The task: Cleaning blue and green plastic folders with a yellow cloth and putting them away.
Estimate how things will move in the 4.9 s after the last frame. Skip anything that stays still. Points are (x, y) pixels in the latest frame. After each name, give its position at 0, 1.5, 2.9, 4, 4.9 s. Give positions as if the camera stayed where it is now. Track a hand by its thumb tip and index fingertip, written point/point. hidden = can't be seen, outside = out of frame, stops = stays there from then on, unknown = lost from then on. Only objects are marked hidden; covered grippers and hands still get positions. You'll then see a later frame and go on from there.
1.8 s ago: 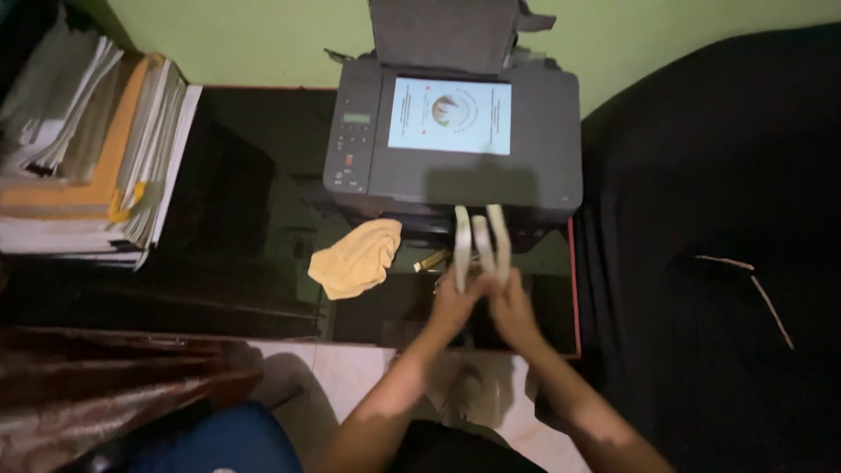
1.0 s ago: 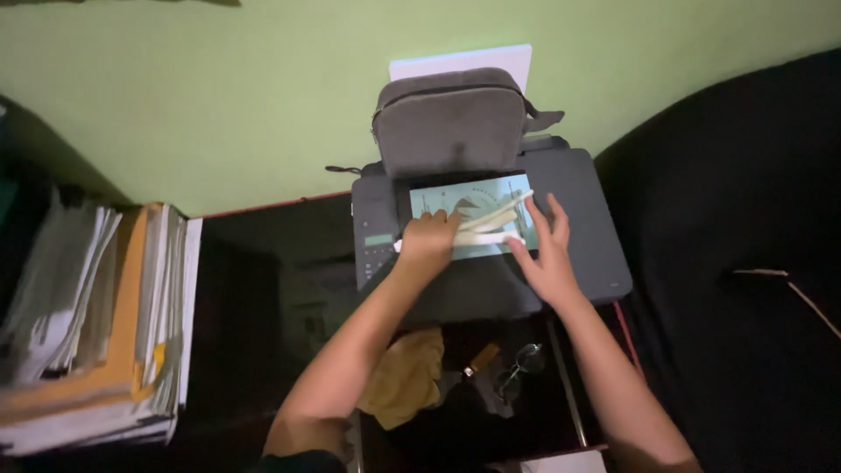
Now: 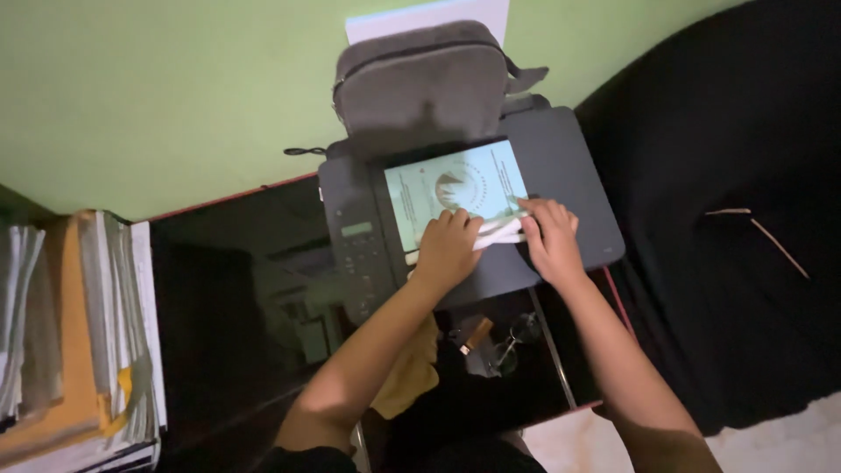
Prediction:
bunch of white paper rolls: (491, 233) (467, 255) stops
orange lighter: (476, 335) hidden (416, 178) (419, 202) (419, 202)
eyeglasses: (514, 344) (512, 343) (467, 185) stops
yellow cloth: (410, 372) (410, 372) (410, 372) (403, 376) (606, 348)
left hand: (479, 248)/(479, 223) (491, 346)/(491, 332) (412, 191)/(407, 190) (388, 295)/(384, 290) (493, 447)/(488, 433)
right hand: (525, 219)/(518, 203) (531, 338)/(524, 324) (489, 188)/(493, 182) (412, 353)/(411, 341) (600, 362)/(600, 335)

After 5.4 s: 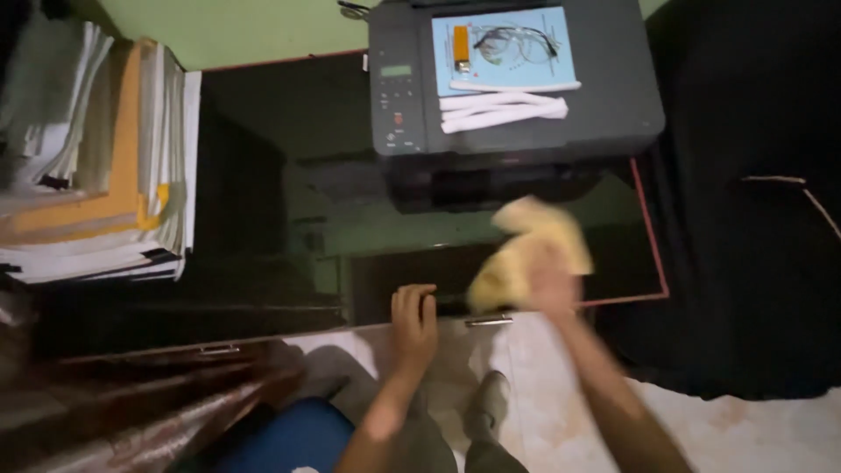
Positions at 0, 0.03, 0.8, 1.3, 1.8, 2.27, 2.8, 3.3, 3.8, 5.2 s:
yellow cloth: (531, 256) (563, 240) (206, 310) (117, 343) (256, 252) (548, 258) (648, 269) (728, 390) hidden hidden
left hand: (429, 296)/(430, 288) (425, 295)/(426, 287) (240, 322)/(227, 309) (136, 354)/(123, 344) (267, 294)/(261, 278) (427, 305)/(427, 283) (629, 302)/(619, 269) outside outside unknown
right hand: (531, 270)/(527, 244) (548, 264)/(547, 237) (254, 333)/(260, 300) (168, 364)/(149, 342) (300, 273)/(283, 243) (560, 266)/(571, 249) (631, 268)/(639, 241) outside outside unknown

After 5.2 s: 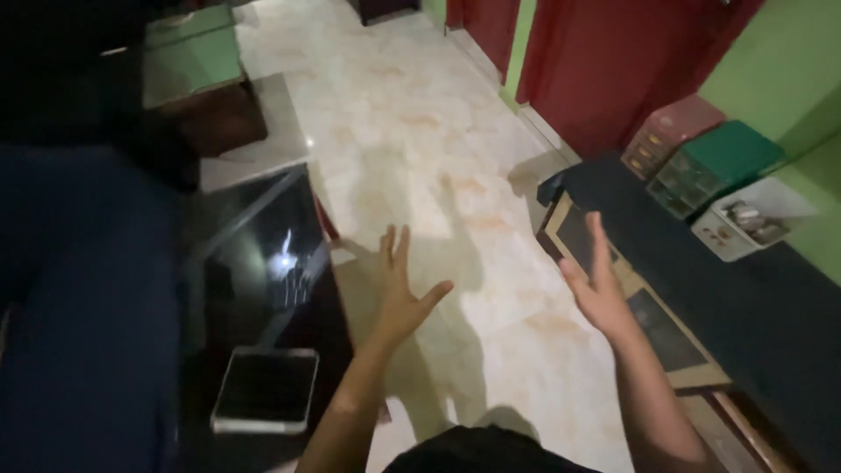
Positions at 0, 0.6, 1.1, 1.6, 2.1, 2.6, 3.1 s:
dark cabinet cover cloth: (736, 302) (736, 302) (736, 302) (655, 246) (689, 135) (689, 135) hidden
left hand: (453, 289)/(404, 229) (525, 149)/(529, 144) (543, 185)/(549, 196) (544, 182)/(547, 195) (594, 85)/(597, 78) outside outside
right hand: (566, 262)/(602, 215) (585, 211)/(583, 219) (573, 219)/(569, 220) (577, 224)/(572, 230) (619, 99)/(621, 108) outside outside

